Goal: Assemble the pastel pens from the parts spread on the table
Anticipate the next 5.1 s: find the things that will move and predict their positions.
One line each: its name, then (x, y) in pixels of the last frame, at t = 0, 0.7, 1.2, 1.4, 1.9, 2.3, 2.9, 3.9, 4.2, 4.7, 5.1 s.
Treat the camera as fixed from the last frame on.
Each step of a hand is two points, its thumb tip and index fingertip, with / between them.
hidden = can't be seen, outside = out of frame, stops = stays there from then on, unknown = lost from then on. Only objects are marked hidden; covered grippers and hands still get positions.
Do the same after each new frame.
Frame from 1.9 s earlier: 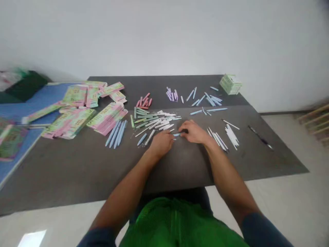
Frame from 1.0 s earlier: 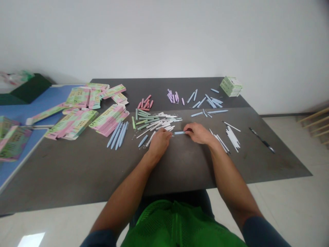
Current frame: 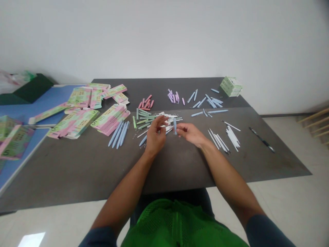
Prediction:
light blue pen barrel: (175, 126) (181, 121) (183, 121) (182, 122) (178, 126) (176, 128) (174, 130) (174, 128) (177, 128) stops
left hand: (164, 128)/(164, 116) (164, 135)/(165, 133) (163, 133)/(165, 133) (160, 131)/(163, 129) (159, 129)/(161, 128) (160, 131)/(162, 129) (163, 132)/(165, 130) (165, 131)/(168, 129) stops
right hand: (175, 131)/(171, 130) (181, 126)/(179, 126) (186, 126)/(182, 124) (187, 125)/(183, 124) (186, 127)/(180, 126) (184, 129)/(178, 129) (181, 131)/(175, 131) unknown

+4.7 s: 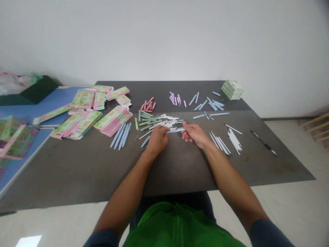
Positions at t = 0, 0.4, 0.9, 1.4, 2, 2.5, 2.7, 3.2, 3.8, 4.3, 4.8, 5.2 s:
light blue pen barrel: (179, 130) (179, 128) (178, 128) (178, 129) (177, 129) (174, 124) (163, 119) (124, 128) (124, 129) (116, 134) stops
light blue pen tip section: (170, 132) (170, 131) (170, 131) (171, 133) (171, 134) (168, 130) (158, 126) hidden hidden hidden hidden hidden
left hand: (167, 133)/(170, 131) (167, 133)/(170, 131) (167, 133)/(170, 131) (169, 134)/(171, 134) (170, 136)/(172, 137) (165, 133)/(166, 134) (157, 130)/(158, 128) (126, 138)/(128, 135) (124, 138)/(127, 137) (153, 133)/(153, 135) (179, 123)/(179, 125) (191, 111)/(191, 114)
right hand: (182, 122)/(182, 132) (182, 123)/(183, 130) (183, 122)/(183, 130) (183, 123)/(184, 129) (181, 125)/(181, 125) (175, 125)/(176, 121) (167, 130)/(165, 127) (147, 138)/(143, 136) (151, 138)/(147, 138) (171, 136)/(167, 136) (190, 129)/(187, 130) (199, 117)/(196, 118)

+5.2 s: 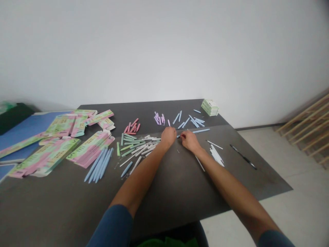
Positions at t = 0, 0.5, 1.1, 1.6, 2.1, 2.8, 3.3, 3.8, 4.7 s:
light blue pen barrel: (181, 126) (182, 124) (178, 123) (171, 128) (167, 135) (165, 144) (163, 156) (162, 159) (161, 165)
left hand: (174, 131)/(175, 133) (179, 127)/(179, 127) (173, 127)/(175, 125) (167, 127)/(165, 122) (167, 128)/(167, 125) (165, 139)/(165, 134) (163, 157)/(164, 155) (166, 154)/(166, 151) (167, 143)/(170, 143)
right hand: (183, 137)/(180, 137) (184, 132)/(183, 133) (187, 130)/(186, 130) (177, 129)/(176, 129) (178, 131)/(176, 128) (171, 145)/(169, 145) (170, 157)/(168, 158) (177, 150)/(176, 152) (195, 136)/(194, 136)

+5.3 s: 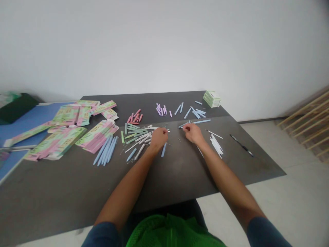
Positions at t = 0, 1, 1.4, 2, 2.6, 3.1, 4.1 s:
thin white pen insert: (184, 128) (158, 148) (159, 148) hidden hidden hidden (201, 107)
light blue pen barrel: hidden hidden hidden hidden (200, 113) (201, 112) (157, 144)
left hand: (165, 134)/(168, 135) (157, 148)/(161, 149) (155, 150)/(157, 151) (169, 133)/(172, 135) (176, 127)/(179, 128) (169, 127)/(172, 128) (154, 145)/(155, 143)
right hand: (184, 129)/(182, 130) (163, 147)/(160, 146) (166, 145)/(162, 146) (188, 123)/(185, 124) (203, 113)/(202, 113) (203, 113)/(202, 113) (160, 146)/(157, 142)

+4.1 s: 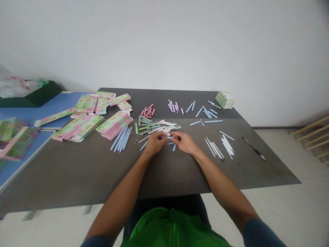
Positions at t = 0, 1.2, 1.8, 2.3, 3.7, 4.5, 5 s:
left hand: (167, 138)/(168, 137) (163, 139)/(163, 137) (167, 145)/(168, 146) (153, 140)/(156, 140) (145, 147)/(147, 148) (171, 139)/(170, 140) (169, 136)/(168, 137)
right hand: (172, 139)/(169, 135) (174, 141)/(170, 141) (176, 135)/(177, 137) (171, 142)/(167, 142) (171, 141)/(170, 143) (172, 136)/(172, 139) (169, 140)/(170, 140)

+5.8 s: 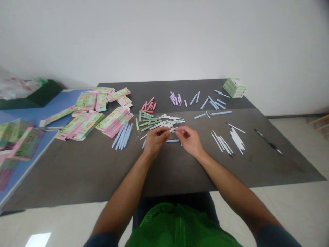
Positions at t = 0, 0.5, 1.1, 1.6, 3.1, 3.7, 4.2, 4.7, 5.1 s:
small white pen clicker part: (173, 130) (173, 130) (173, 134) (172, 132) (174, 137) (170, 137) (175, 139) stops
left hand: (171, 131)/(171, 131) (173, 134)/(170, 133) (173, 133)/(171, 135) (170, 131)/(170, 133) (174, 138)/(174, 138) (170, 138)/(169, 136) (174, 139)/(173, 139) stops
right hand: (176, 133)/(176, 132) (176, 134)/(175, 133) (172, 136)/(172, 137) (174, 133)/(174, 133) (176, 137)/(174, 138) (198, 130)/(196, 130) (226, 139)/(224, 139) unknown

